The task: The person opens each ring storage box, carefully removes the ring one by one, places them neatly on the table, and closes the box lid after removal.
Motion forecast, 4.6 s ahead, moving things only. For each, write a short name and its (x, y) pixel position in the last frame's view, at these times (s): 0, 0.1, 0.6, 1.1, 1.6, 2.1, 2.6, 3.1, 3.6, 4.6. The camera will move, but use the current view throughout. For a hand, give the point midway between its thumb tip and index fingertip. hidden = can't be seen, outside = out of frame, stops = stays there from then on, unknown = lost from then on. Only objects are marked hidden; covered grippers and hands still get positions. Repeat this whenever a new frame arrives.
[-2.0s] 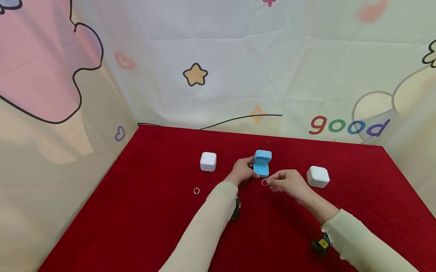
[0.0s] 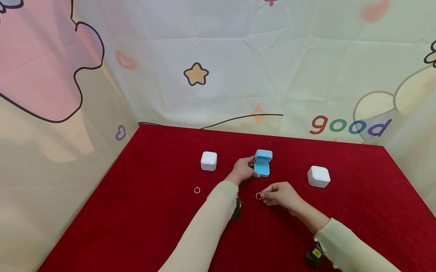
right hand: (260, 192) (260, 193) (260, 194) (260, 194) (259, 194) (259, 194) (259, 194) (259, 194) (258, 193) (262, 181)

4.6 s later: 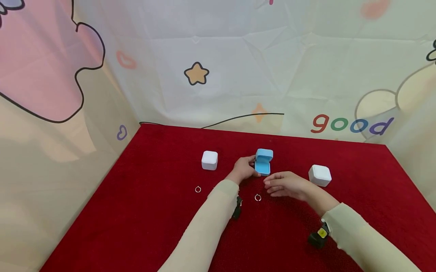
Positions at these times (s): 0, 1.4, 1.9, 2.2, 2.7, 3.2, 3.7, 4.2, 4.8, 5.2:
right hand: (263, 180) (272, 149) (268, 150) (268, 151) (268, 152) (268, 153) (267, 154) (266, 156) stops

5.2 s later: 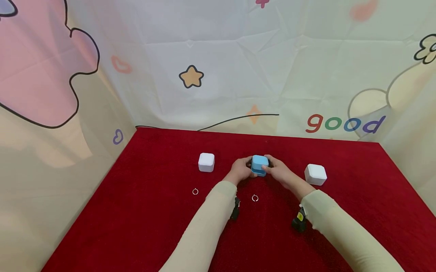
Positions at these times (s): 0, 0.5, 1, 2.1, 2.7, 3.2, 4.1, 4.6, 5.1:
left hand: (255, 163) (255, 163) (255, 163) (255, 163) (256, 164) (256, 162) (248, 158) (250, 155) (260, 155)
right hand: (261, 159) (261, 161) (261, 162) (262, 162) (262, 162) (263, 164) (270, 162) (278, 161) (289, 157)

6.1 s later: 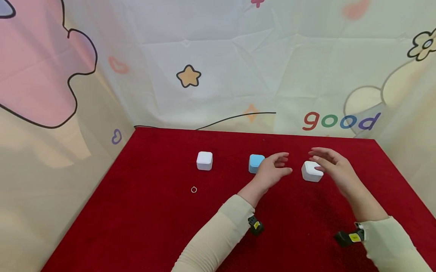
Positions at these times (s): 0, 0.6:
left hand: (288, 159) (297, 161)
right hand: (307, 152) (320, 153)

